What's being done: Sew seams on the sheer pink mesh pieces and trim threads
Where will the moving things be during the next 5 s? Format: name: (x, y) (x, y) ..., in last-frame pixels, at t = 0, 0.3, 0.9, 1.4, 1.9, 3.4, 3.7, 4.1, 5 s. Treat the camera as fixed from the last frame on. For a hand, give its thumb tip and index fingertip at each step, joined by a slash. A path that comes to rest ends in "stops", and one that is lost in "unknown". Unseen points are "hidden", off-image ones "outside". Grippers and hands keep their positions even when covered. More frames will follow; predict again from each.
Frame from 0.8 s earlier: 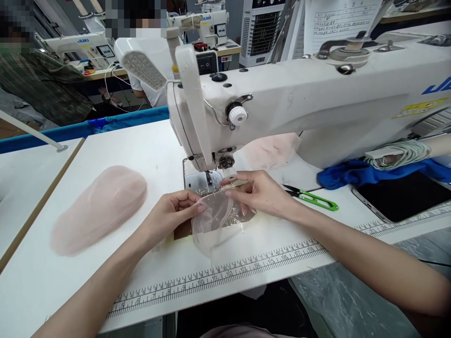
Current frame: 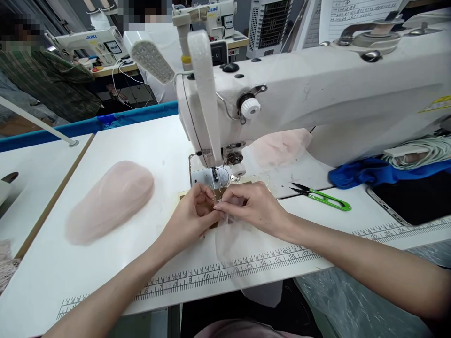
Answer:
sheer pink mesh piece: (230, 230) (226, 229) (227, 228) (224, 228) (222, 228) (232, 216) (229, 212) (229, 208) (228, 202)
left hand: (227, 209)/(213, 202) (227, 209)/(218, 200) (211, 209)/(213, 202) (220, 205)/(222, 213) (213, 203)/(223, 203) (214, 206)/(227, 202) (217, 199)/(224, 190) (219, 199)/(222, 187) (216, 195)/(221, 182)
right hand: (217, 205)/(224, 209) (218, 200)/(218, 207) (222, 198)/(225, 202) (224, 201)/(221, 204) (227, 207)/(221, 205) (230, 185)/(225, 185) (228, 189)/(224, 184) (227, 188)/(223, 184) (229, 183)/(223, 179)

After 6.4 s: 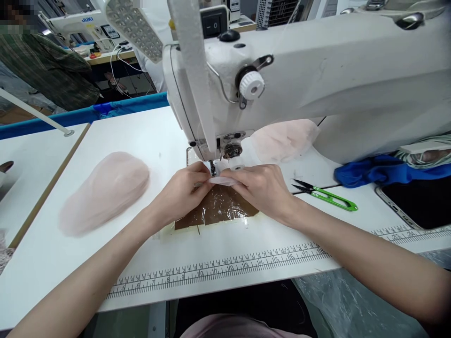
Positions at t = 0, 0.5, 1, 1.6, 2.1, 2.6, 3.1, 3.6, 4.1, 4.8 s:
sheer pink mesh piece: (221, 179) (221, 190) (220, 189) (217, 183) (215, 182) (215, 180) (215, 178) (210, 176) (213, 184) (217, 179)
left hand: (212, 179)/(217, 191) (211, 197)/(221, 189) (210, 194)/(219, 187) (205, 189)/(215, 184) (205, 188)/(214, 182) (205, 183)/(215, 180) (204, 182)/(213, 178) (205, 184)/(204, 173) (195, 178)/(197, 171) (213, 188)/(217, 180)
right hand: (224, 175)/(222, 177) (233, 187)/(226, 195) (233, 184)/(224, 190) (228, 181)/(220, 186) (230, 179)/(221, 185) (232, 175)/(221, 182) (232, 175)/(220, 181) (216, 200)/(218, 181) (250, 174)/(231, 177) (232, 190)/(219, 195)

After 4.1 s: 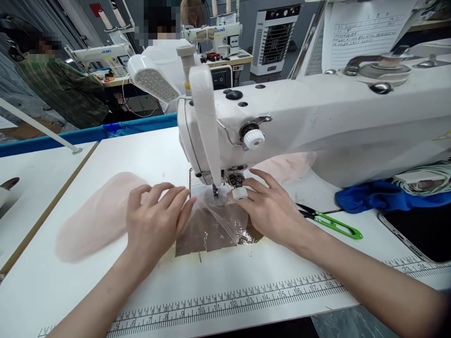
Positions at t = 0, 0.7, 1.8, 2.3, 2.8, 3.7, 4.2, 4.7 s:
sheer pink mesh piece: (215, 208) (219, 203) (217, 200) (217, 200) (213, 200) (212, 202) (212, 199) (212, 198)
left hand: (198, 202)/(200, 195) (215, 212)/(219, 203) (222, 220)/(220, 200) (222, 219)/(220, 200) (216, 225)/(219, 210) (217, 200)/(217, 199) (213, 223)/(224, 210) (212, 220)/(223, 208)
right hand: (252, 199)/(233, 201) (234, 216)/(221, 219) (237, 208)/(223, 202) (238, 206)/(224, 201) (230, 208)/(217, 204) (221, 200)/(219, 199) (231, 210)/(223, 215) (231, 208)/(223, 213)

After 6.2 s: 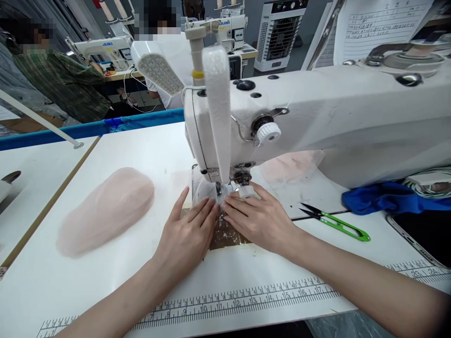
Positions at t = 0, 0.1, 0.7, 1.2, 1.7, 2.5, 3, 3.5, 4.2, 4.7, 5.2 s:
sheer pink mesh piece: (213, 194) (213, 194) (213, 188) (204, 179) (184, 188) outside outside outside outside outside outside
green thread snips: (336, 223) (336, 223) (336, 223) (336, 223) (336, 223) (331, 221) outside outside outside outside outside
left hand: (212, 219)/(222, 206) (213, 217)/(221, 204) (213, 207)/(221, 195) (212, 202)/(216, 187) (202, 209)/(204, 199) (157, 304)/(161, 306) outside outside outside outside outside
right hand: (227, 211)/(223, 205) (226, 210)/(223, 203) (225, 206)/(223, 198) (226, 207)/(224, 197) (242, 197)/(237, 192) (353, 245)/(324, 220) outside outside outside outside outside

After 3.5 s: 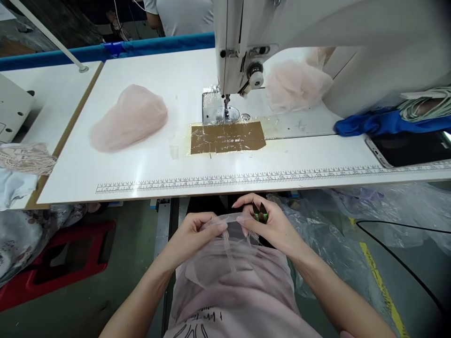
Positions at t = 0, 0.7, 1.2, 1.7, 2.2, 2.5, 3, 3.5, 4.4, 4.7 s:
sheer pink mesh piece: (227, 244) (212, 244) (211, 243) (212, 244) (214, 247) (215, 246) (222, 239) (232, 231) (228, 242) (224, 236)
green thread snips: (259, 214) (251, 228) (246, 227) (247, 227) (245, 224) (245, 223) (256, 219) (266, 239) (266, 220) (256, 218)
left hand: (227, 224)/(220, 237) (228, 218)/(229, 235) (230, 217)/(231, 236) (231, 217)/(231, 237) (233, 220)/(232, 238) (233, 218)/(233, 234) (234, 213)/(237, 231) (215, 207)/(223, 216) (239, 217)/(236, 224) (234, 208)/(233, 220)
right hand: (237, 216)/(235, 208) (246, 227)/(233, 205) (242, 225)/(231, 204) (243, 225)/(231, 204) (250, 225)/(234, 206) (251, 225)/(234, 207) (256, 220)/(243, 204) (249, 234)/(243, 226) (239, 220)/(243, 221) (245, 219)/(237, 201)

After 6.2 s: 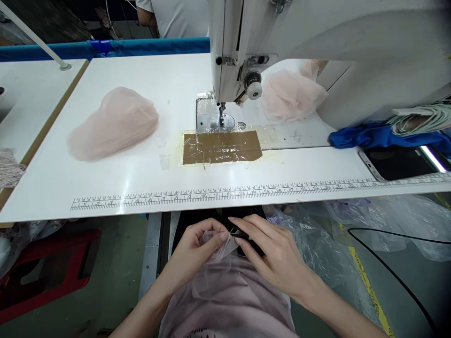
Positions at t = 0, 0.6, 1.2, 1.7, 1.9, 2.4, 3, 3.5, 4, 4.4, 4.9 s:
sheer pink mesh piece: (215, 265) (220, 264) (218, 264) (229, 270) (237, 284) (227, 264) (227, 261) (218, 269) (214, 273) (209, 259) (221, 251)
green thread snips: (248, 238) (262, 236) (258, 240) (276, 235) (278, 244) (292, 256) (316, 253) (259, 236) (238, 237) (253, 226) (252, 228)
left hand: (229, 229)/(228, 242) (229, 229)/(227, 241) (232, 230)/(232, 240) (239, 244)/(234, 254) (242, 271)/(238, 275) (234, 248)/(239, 235) (217, 241)/(223, 247) (215, 292)/(224, 298) (213, 316)/(220, 332) (206, 243)/(210, 230) (233, 256)/(235, 257)
right hand: (243, 238)/(230, 220) (247, 236)/(237, 218) (239, 234)/(232, 233) (257, 225)/(256, 231) (259, 231)/(258, 235) (264, 265)/(255, 216) (293, 252)/(287, 250) (240, 238)/(228, 221) (222, 245)/(221, 253) (231, 244)/(230, 239) (226, 244)/(223, 233)

